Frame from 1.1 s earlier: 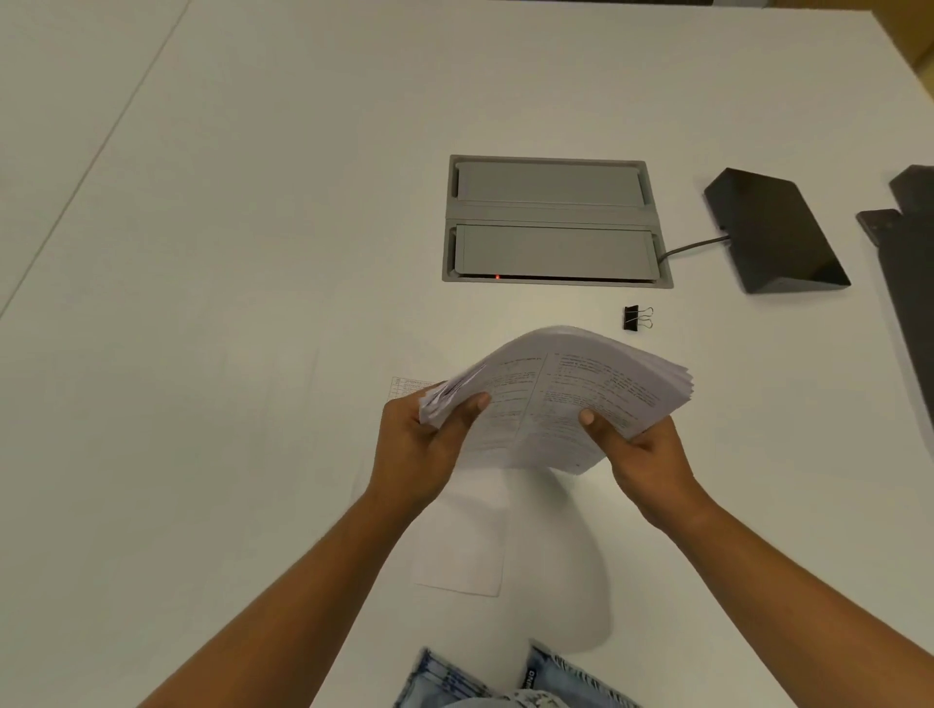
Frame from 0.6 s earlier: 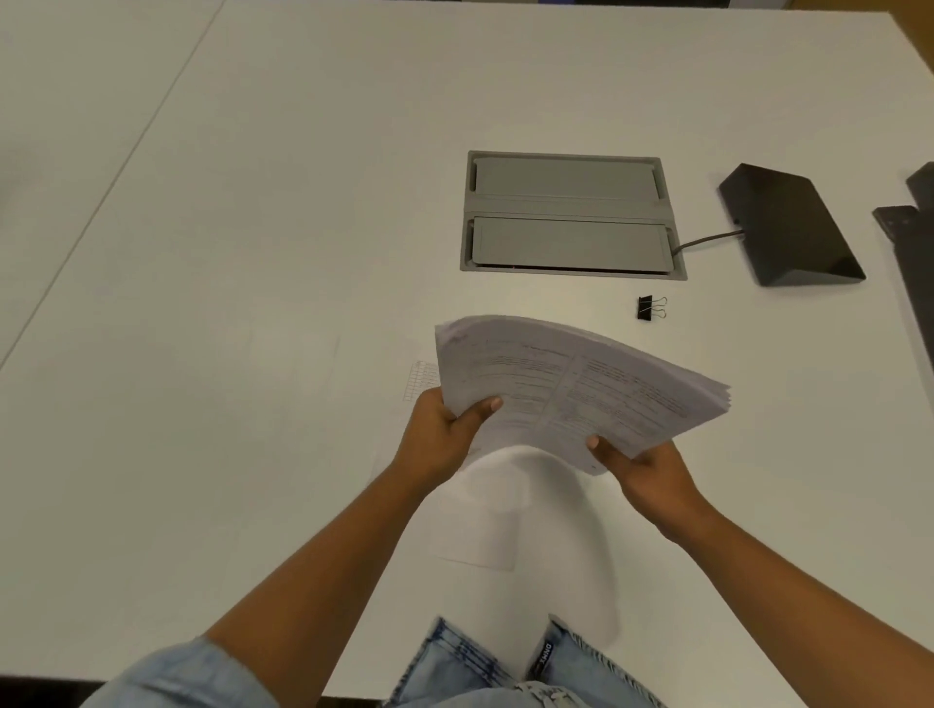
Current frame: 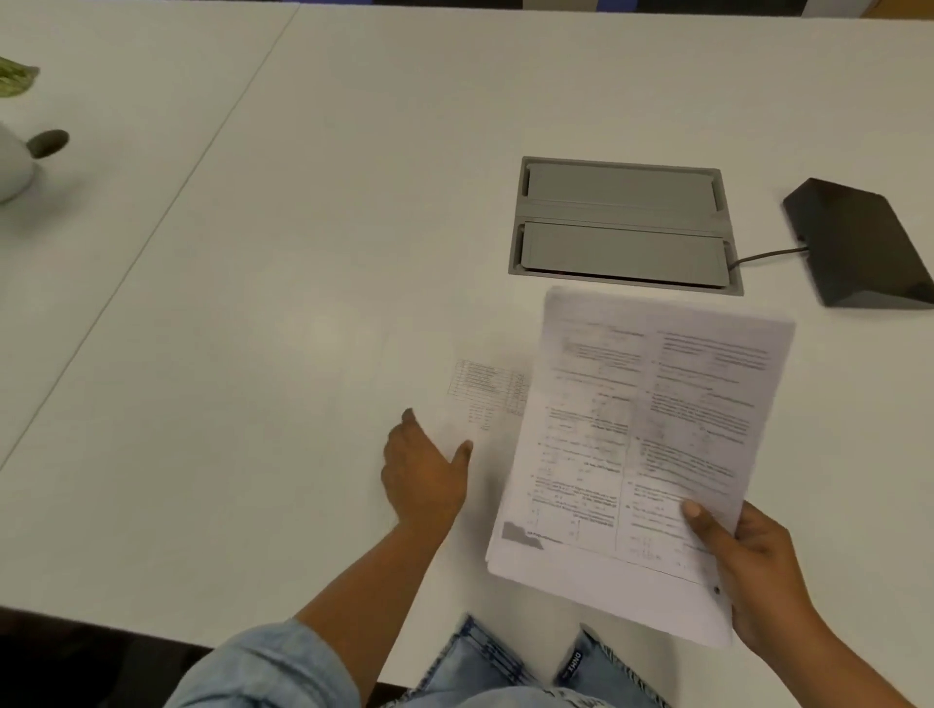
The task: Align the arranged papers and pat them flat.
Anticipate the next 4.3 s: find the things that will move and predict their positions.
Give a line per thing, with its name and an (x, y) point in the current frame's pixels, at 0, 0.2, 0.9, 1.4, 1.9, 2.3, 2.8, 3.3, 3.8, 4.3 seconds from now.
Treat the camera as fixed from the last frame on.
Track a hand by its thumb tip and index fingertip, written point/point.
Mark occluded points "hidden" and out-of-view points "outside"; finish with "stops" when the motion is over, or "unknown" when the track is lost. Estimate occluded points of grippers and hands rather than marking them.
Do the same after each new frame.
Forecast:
stack of printed papers: (638, 453) (684, 450) (689, 467) (642, 398) (621, 427) (612, 442) (592, 403) (593, 326) (596, 304) (577, 304)
single printed sheet: (482, 450) (492, 461) (488, 426) hidden hidden hidden hidden hidden hidden hidden
left hand: (471, 440)/(407, 414) (464, 477)/(396, 455) (409, 454)/(417, 445) (509, 473)/(520, 450) (540, 400)/(540, 385) (545, 412)/(552, 394) (548, 423)/(546, 401) (538, 330)/(533, 291) (552, 321)/(553, 270) (541, 319)/(542, 288)
right hand: (686, 505)/(680, 483) (720, 512)/(717, 479) (737, 521)/(732, 492) (701, 453)/(692, 422) (698, 477)/(676, 444) (682, 438)/(653, 414) (642, 416)/(640, 388) (630, 336)/(645, 296) (623, 327)/(636, 286) (604, 341)/(607, 310)

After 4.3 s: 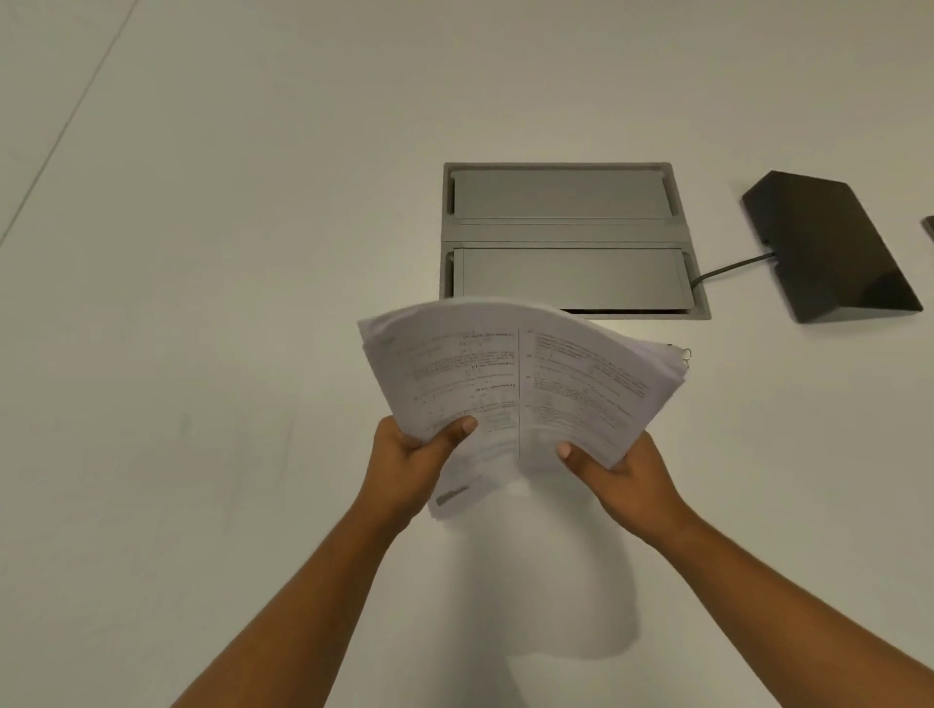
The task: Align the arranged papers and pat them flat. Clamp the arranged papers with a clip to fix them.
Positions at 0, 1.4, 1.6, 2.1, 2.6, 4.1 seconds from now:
stack of printed papers: (520, 397) (515, 481) (516, 483) (513, 482) (512, 482) (520, 508)
black binder clip: (679, 355) (650, 360) (607, 358) (505, 345) (474, 358) (468, 382)
left hand: (474, 418)/(470, 385) (449, 394)/(453, 391) (449, 393)/(453, 390) (448, 393)/(452, 389) (450, 395)/(453, 389) (468, 517)/(432, 458)
right hand: (559, 440)/(558, 406) (659, 356)/(663, 358) (621, 352)/(622, 355) (518, 356)/(514, 327) (486, 345)/(477, 334) (573, 492)/(605, 443)

